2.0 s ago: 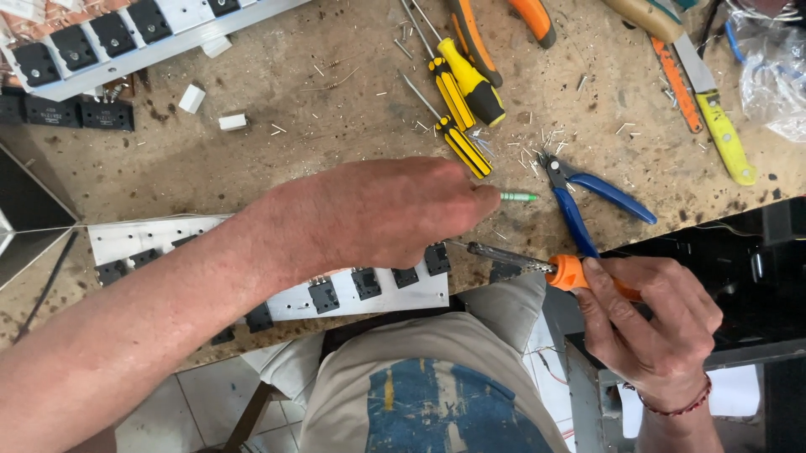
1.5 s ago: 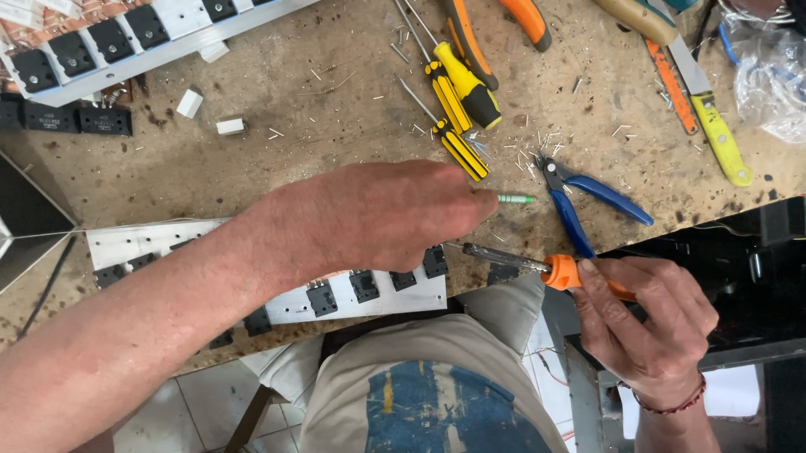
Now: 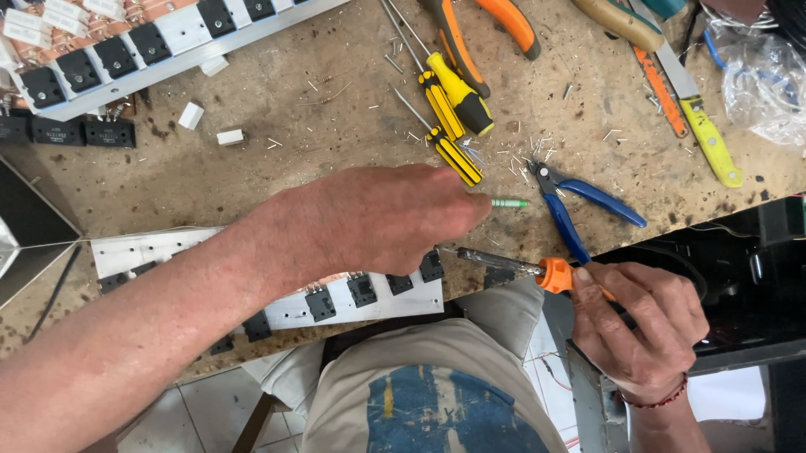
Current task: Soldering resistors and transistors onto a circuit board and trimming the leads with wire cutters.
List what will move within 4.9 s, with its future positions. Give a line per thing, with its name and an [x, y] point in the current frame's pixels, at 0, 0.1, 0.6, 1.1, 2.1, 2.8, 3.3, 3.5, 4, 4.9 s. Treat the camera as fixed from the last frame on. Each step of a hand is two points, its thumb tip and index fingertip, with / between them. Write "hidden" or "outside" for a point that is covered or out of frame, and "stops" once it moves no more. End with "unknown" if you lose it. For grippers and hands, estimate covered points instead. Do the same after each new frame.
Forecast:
orange-handled soldering iron: [554, 274] [555, 275] [626, 272] [670, 181] [651, 164] stops
thin solder wire: [141, 234] [141, 233] [141, 231] [143, 229] [162, 226] [202, 221] stops
left hand: [420, 227]/[444, 235] [417, 226]/[446, 234] [419, 215]/[443, 235] [424, 218]/[461, 221] [430, 207]/[454, 212] [399, 213]/[398, 186] [383, 251]/[390, 224] [381, 249]/[393, 222] [384, 247]/[391, 225] [400, 242]/[416, 218]
right hand: [585, 277]/[577, 281] [582, 275]/[578, 284] [640, 279]/[653, 277] [674, 192]/[690, 174] [456, 244]/[447, 232] [427, 221]/[420, 217] [434, 217]/[432, 206] [433, 219]/[430, 208] [420, 231]/[420, 214] [444, 236]/[427, 217]

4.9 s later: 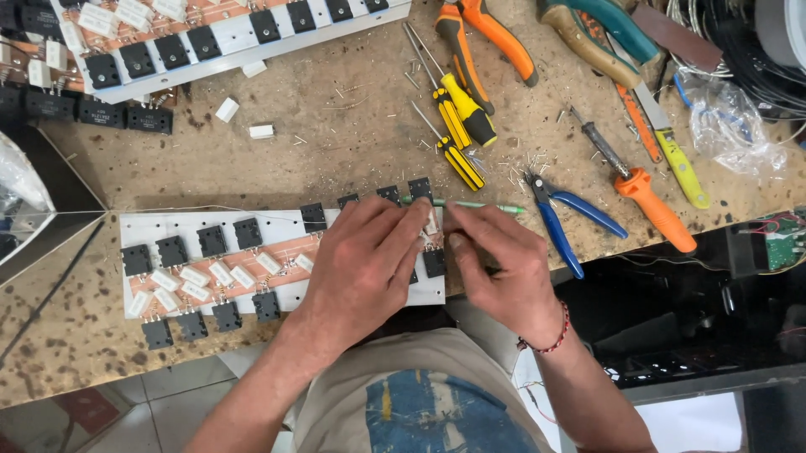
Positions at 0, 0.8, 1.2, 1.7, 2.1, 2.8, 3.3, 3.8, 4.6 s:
blue-handled wire cutters: [562, 213] [562, 213] [562, 213] [562, 213] [561, 207] [466, 305] [465, 294] [462, 289] [460, 285]
left hand: [416, 231]/[433, 209] [420, 218]/[463, 197] [436, 216]/[449, 225] [440, 221]/[450, 226] [430, 229]/[455, 200] [428, 237]/[429, 199] [426, 239]/[430, 202] stops
right hand: [455, 229]/[442, 209] [444, 240]/[441, 234] [446, 241]/[447, 246] [458, 242]/[454, 237] [548, 232]/[579, 207] [471, 313]/[442, 336] [468, 303]/[450, 329] [464, 300]/[459, 331] [464, 298]/[462, 329]

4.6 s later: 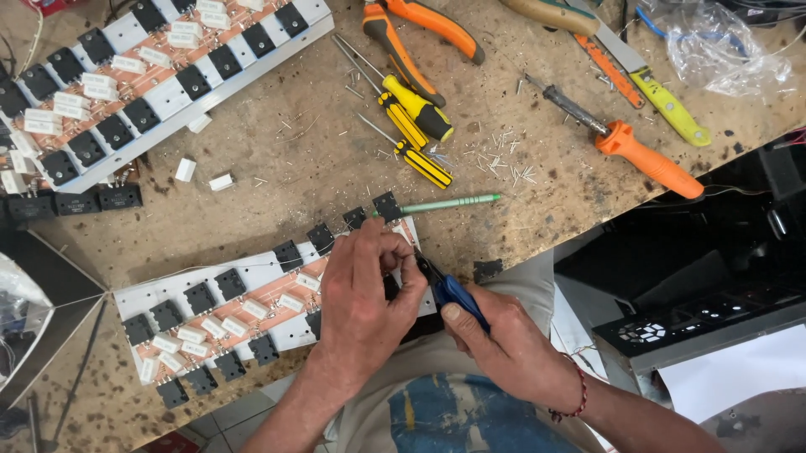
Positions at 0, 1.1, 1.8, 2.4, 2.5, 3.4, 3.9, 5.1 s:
blue-handled wire cutters: [448, 289] [543, 181] stops
left hand: [396, 252]/[390, 222] [410, 263]/[440, 238] [269, 275]/[261, 251] [285, 306]/[264, 276] [283, 305]/[267, 272] [279, 303]/[271, 276] [278, 300]/[271, 276] [400, 236]/[394, 215]
right hand: [448, 306]/[456, 335] [518, 223]/[515, 213] [416, 253]/[414, 245] [420, 249]/[400, 250] [420, 250]/[404, 249] [410, 248]/[411, 244] [416, 252]/[409, 248] [423, 253]/[418, 245]

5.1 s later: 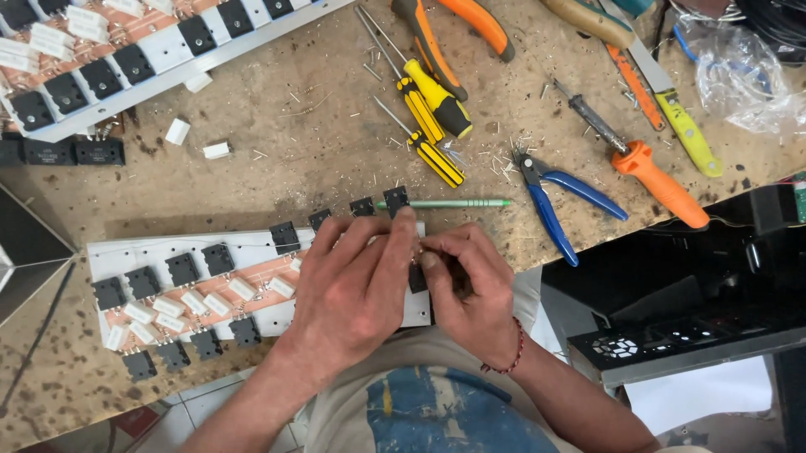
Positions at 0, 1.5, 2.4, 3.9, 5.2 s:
left hand: [411, 235]/[410, 213] [443, 239]/[468, 214] [363, 272]/[355, 213] [333, 248]/[329, 205] [323, 247]/[326, 204]
right hand: [430, 254]/[425, 245] [453, 265]/[453, 278] [419, 248]/[415, 244] [418, 243]/[417, 232] [406, 241]/[400, 240]

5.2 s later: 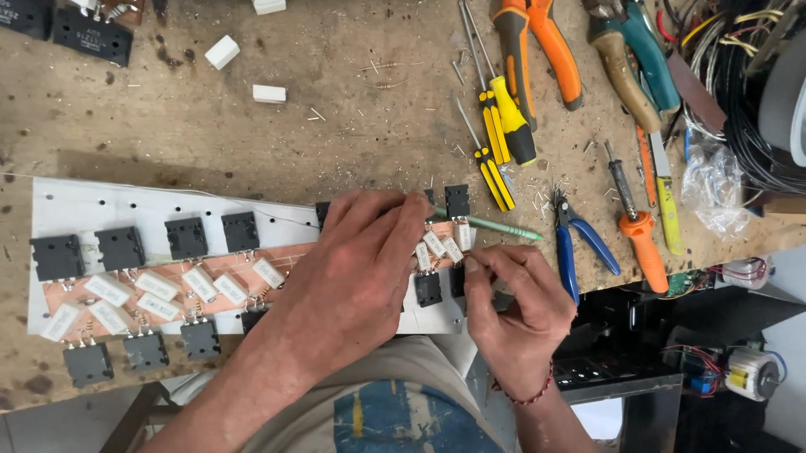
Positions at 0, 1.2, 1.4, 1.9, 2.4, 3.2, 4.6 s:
blue-handled wire cutters: [574, 237] [574, 237] [574, 237] [573, 233] [611, 254] [498, 331] [477, 328]
left hand: [398, 245]/[425, 200] [407, 256]/[434, 208] [409, 257]/[434, 212] [410, 254]/[436, 205] [412, 258]/[439, 207] [406, 238]/[438, 198] [472, 261]/[440, 173]
right hand: [475, 257]/[473, 254] [483, 255]/[488, 251] [482, 258]/[483, 255] [554, 267]/[589, 257] [619, 276]/[620, 286] [519, 308]/[477, 365] [487, 301]/[487, 354]

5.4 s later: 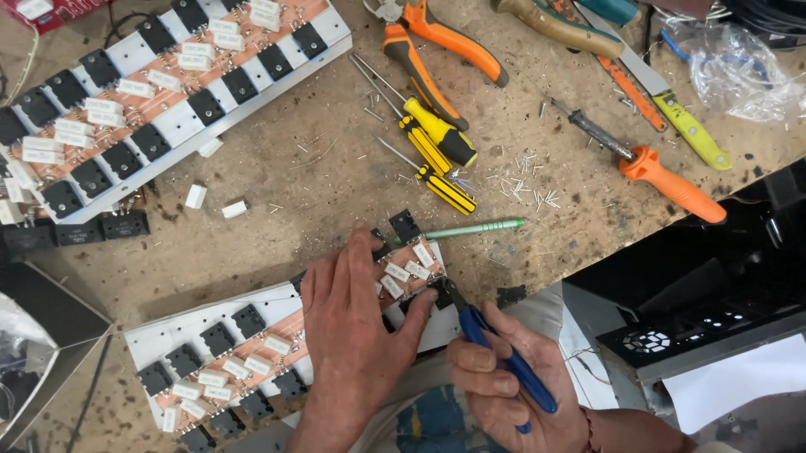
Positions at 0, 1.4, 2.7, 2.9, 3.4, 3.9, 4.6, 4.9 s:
blue-handled wire cutters: [485, 337] [529, 220] stops
left hand: [432, 290]/[364, 229] [365, 350]/[368, 332] [373, 317]/[367, 293] [374, 315]/[363, 291] [371, 317]/[362, 288] [376, 318]/[361, 287] [380, 291]/[377, 275] [386, 292]/[380, 273]
right hand: [494, 308]/[506, 352] [433, 270]/[430, 274] [429, 271]/[426, 267] [433, 268]/[427, 275] [435, 275]/[427, 276] [434, 277]/[426, 273] [432, 274]/[431, 270] [440, 267]/[436, 265]

